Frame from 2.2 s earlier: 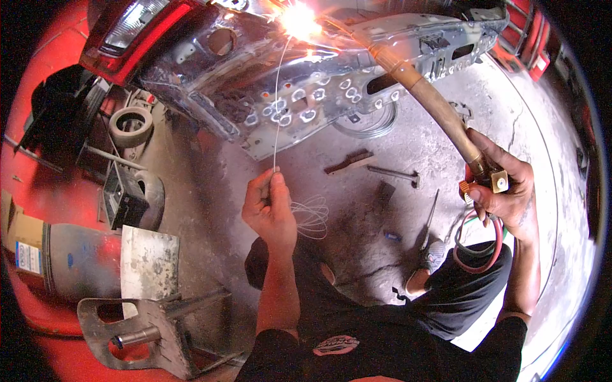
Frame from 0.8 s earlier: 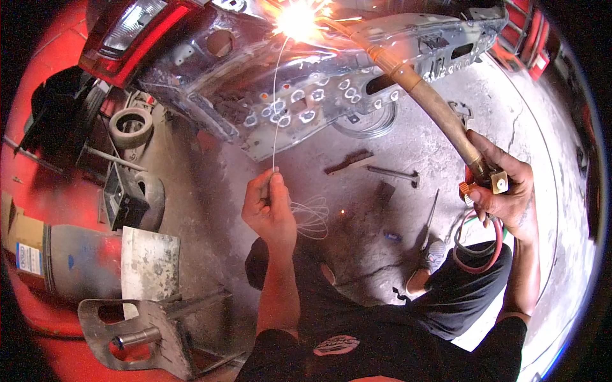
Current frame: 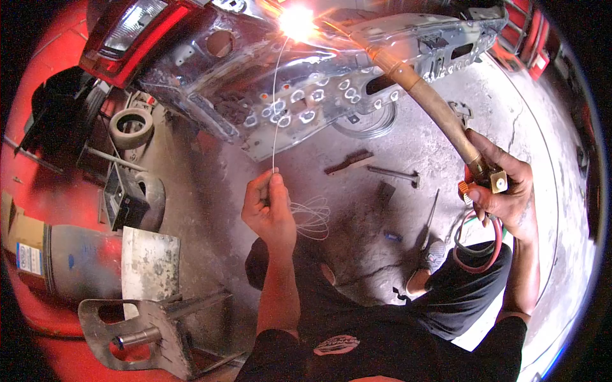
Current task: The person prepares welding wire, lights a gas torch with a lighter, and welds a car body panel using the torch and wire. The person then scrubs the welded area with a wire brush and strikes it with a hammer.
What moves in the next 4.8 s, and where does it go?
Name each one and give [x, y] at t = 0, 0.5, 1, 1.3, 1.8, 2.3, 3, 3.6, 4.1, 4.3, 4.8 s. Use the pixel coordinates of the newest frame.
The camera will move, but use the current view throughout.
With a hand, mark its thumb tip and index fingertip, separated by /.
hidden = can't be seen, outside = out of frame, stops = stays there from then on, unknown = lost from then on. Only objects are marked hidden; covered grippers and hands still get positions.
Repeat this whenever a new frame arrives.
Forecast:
brass gas welding torch: [419, 89] [417, 89] [419, 89] [425, 91] [444, 90] [438, 82] [428, 74] stops
left hand: [275, 178]/[275, 172] [274, 177]/[275, 170] [275, 179]/[275, 172] [270, 181]/[269, 174] [270, 183]/[269, 184] [277, 186]/[277, 186] [284, 179]/[281, 178] stops
right hand: [470, 195]/[468, 138] [471, 197]/[468, 139] [471, 194]/[467, 138] [483, 199]/[479, 138] [505, 181]/[484, 128] [503, 172]/[485, 119] [502, 156]/[478, 116] [503, 151]/[475, 115] stops

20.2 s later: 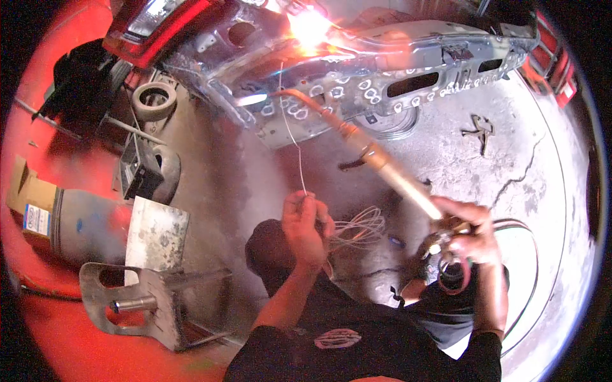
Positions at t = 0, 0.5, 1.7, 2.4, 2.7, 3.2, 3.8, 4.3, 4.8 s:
brass gas welding torch: [381, 164] [309, 218] [310, 217] [317, 230] [316, 226] [326, 227] [310, 232] [327, 229] [333, 233]
thin coiled welding wire: [304, 187] [326, 264] hidden [280, 175] hidden hidden hidden hidden hidden
wooden-handled wire brush: [352, 163] [352, 163] [368, 162] [393, 96] [365, 47] [328, 29] [378, 43] [346, 20] [328, 34]
left hand: [308, 199]/[310, 194] [290, 213]/[308, 209] [312, 222]/[313, 220] [302, 219]/[315, 218] [302, 215]/[314, 214] [314, 216]/[327, 222] [296, 222]/[312, 224] [313, 218]/[328, 224] [317, 217]/[331, 220]
right hand: [447, 248]/[434, 200] [335, 272]/[328, 236] [365, 184]/[367, 178] [397, 141]/[409, 104] [384, 83]/[378, 49] [388, 55]/[332, 34] [398, 66]/[365, 39] [381, 60]/[353, 23] [398, 64]/[338, 42]

